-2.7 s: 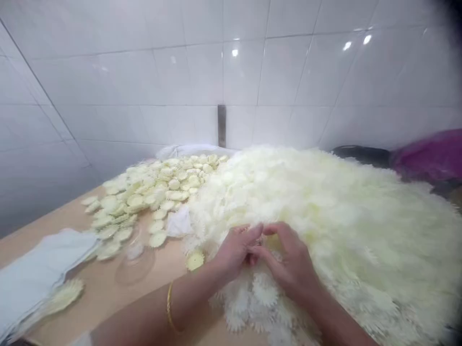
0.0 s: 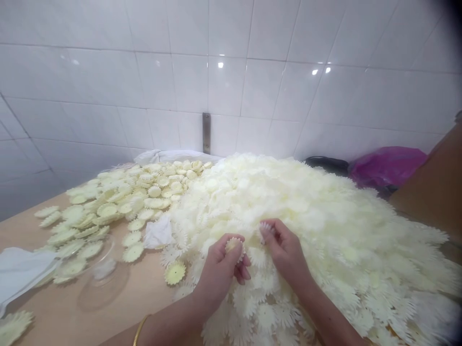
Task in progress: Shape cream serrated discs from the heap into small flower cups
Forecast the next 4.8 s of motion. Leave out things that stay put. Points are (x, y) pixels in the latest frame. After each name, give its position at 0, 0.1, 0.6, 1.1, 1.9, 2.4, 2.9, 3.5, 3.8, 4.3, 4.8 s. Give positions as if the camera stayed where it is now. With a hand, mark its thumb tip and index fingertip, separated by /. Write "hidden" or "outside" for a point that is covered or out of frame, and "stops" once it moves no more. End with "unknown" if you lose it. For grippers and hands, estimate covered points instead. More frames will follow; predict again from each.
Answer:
small stack of cream serrated discs: (235, 249) (235, 247) (233, 252) (238, 257) (246, 248) (238, 244) (234, 247) (239, 254) (238, 247) (245, 248) (238, 250)
cream serrated disc: hidden hidden hidden hidden hidden hidden hidden hidden (248, 241) (257, 240) (281, 230)
left hand: (247, 242)/(246, 242) (246, 243)/(246, 240) (243, 238)/(242, 248) (240, 234)/(252, 264) (252, 240)/(252, 259) (243, 239)/(246, 252) (243, 237)/(239, 257) (243, 236)/(250, 257) (251, 245)/(248, 259) (253, 242)/(254, 261) (247, 244)/(250, 256)
right hand: (263, 228)/(261, 231) (263, 229)/(260, 228) (248, 250)/(250, 238) (249, 248)/(246, 248) (262, 230)/(264, 248) (295, 214)/(294, 229) (274, 232)/(266, 225) (249, 244)/(249, 254) (244, 249)/(245, 252) (263, 229)/(261, 252) (281, 217)/(283, 236)

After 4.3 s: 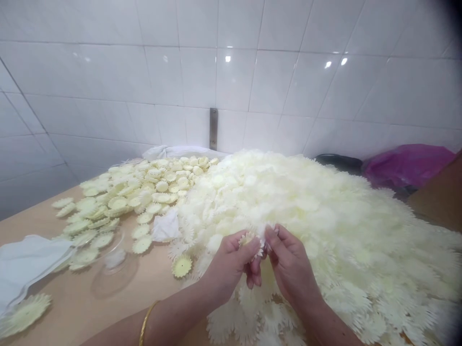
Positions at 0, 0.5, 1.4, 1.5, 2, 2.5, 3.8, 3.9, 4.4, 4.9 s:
small stack of cream serrated discs: (252, 244) (245, 246) (241, 245) (241, 248) (250, 252) (253, 247) (245, 244) (245, 244) (238, 249) (248, 252)
cream serrated disc: (264, 237) (289, 228) hidden hidden hidden hidden hidden hidden hidden hidden
cream serrated disc: hidden hidden hidden hidden hidden (263, 238) (285, 222) (288, 222) hidden hidden
left hand: (260, 239)/(260, 258) (254, 241)/(257, 253) (251, 235)/(250, 253) (253, 238)/(253, 255) (260, 244)/(259, 254) (263, 243)/(261, 258) (255, 239)/(254, 254) (255, 238)/(250, 255) (237, 224)/(245, 255) (245, 229)/(258, 251)
right hand: (270, 226)/(268, 249) (290, 214)/(291, 234) (260, 243)/(259, 234) (249, 253)/(251, 239) (260, 238)/(258, 249) (266, 233)/(271, 251) (284, 216)/(284, 234) (283, 217)/(286, 234) (269, 234)/(270, 219) (261, 242)/(256, 247)

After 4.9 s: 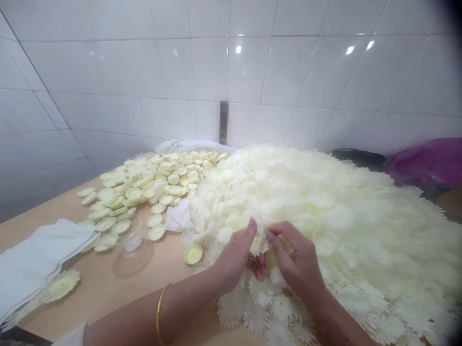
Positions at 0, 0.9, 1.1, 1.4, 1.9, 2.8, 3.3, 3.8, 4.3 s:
small stack of cream serrated discs: (258, 243) (267, 239) (268, 238) (265, 251) (253, 238) (265, 245) (265, 245) (259, 236) (256, 241)
left hand: (256, 221)/(268, 243) (277, 235)/(277, 246) (276, 233)/(275, 247) (273, 241)/(273, 256) (265, 230)/(258, 245) (275, 239)/(273, 249) (275, 238)/(273, 255) (268, 233)/(268, 244) (264, 229)/(259, 250)
right hand: (272, 234)/(267, 239) (287, 221)/(285, 242) (283, 219)/(284, 243) (314, 211)/(306, 229) (290, 225)/(282, 225) (274, 226)/(275, 244) (275, 230)/(275, 243) (320, 210)/(311, 218) (280, 234)/(279, 223)

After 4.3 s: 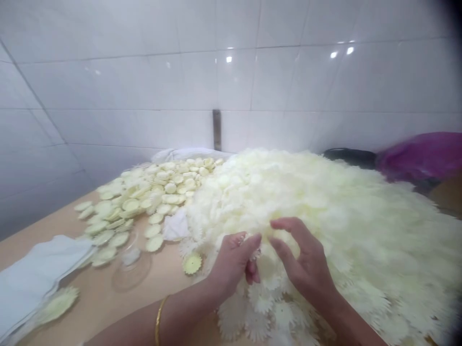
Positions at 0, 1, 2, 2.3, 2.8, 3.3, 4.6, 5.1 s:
small stack of cream serrated discs: (252, 246) (260, 249) (272, 304) (258, 248) (267, 255) (276, 240) (256, 223) (321, 273)
large heap of cream serrated discs: (312, 226) (312, 226) (320, 221) (316, 215) (319, 215) (315, 216) (315, 223) (315, 223)
left hand: (259, 234)/(255, 255) (268, 242)/(263, 258) (262, 315)/(262, 333) (264, 251)/(253, 262) (280, 259)/(265, 271) (291, 242)/(283, 258) (264, 216)/(265, 226) (338, 270)/(346, 276)
right hand: (274, 238)/(272, 227) (274, 232)/(276, 246) (288, 298)/(287, 257) (267, 248)/(270, 222) (280, 251)/(275, 221) (286, 243)/(281, 228) (377, 73)/(357, 106) unknown

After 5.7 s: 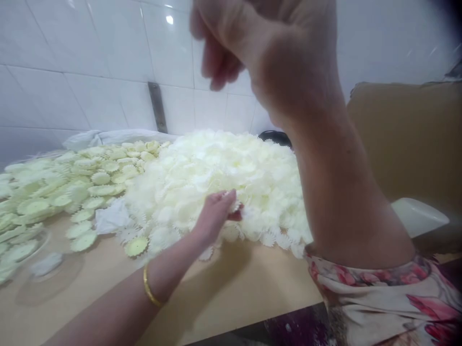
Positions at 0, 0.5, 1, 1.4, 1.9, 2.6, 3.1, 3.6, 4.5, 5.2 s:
small stack of cream serrated discs: (232, 202) (192, 200) (203, 208) (201, 205) (207, 206) (209, 208) (201, 210) (198, 216) (205, 214) (207, 211)
left hand: (239, 193)/(240, 207) (207, 192)/(205, 210) (201, 192)/(213, 210) (213, 204)/(212, 211) (212, 198)/(215, 210) (213, 199)/(216, 210) (206, 199)/(204, 213) (194, 195)/(208, 217) (212, 204)/(215, 214) (208, 199)/(208, 214)

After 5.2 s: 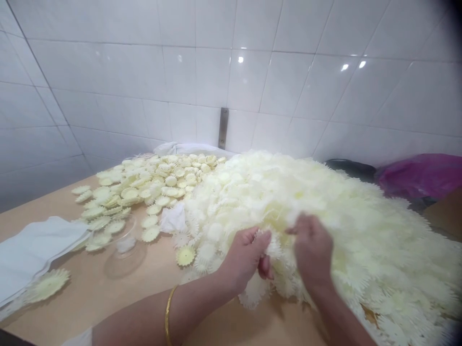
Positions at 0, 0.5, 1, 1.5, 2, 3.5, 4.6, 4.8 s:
small stack of cream serrated discs: (267, 243) (255, 242) (263, 236) (265, 242) (264, 240) (265, 239) (261, 239) (257, 245)
left hand: (272, 229)/(267, 246) (261, 218)/(256, 240) (276, 235)/(276, 246) (280, 243)/(274, 249) (273, 238)/(274, 247) (276, 236)/(274, 253) (270, 227)/(262, 242) (270, 228)/(262, 244)
right hand: (306, 214)/(299, 232) (275, 231)/(275, 223) (277, 228)/(280, 248) (273, 231)/(272, 242) (266, 237)/(266, 232) (271, 231)/(273, 243) (286, 228)/(285, 230) (265, 240)/(270, 241)

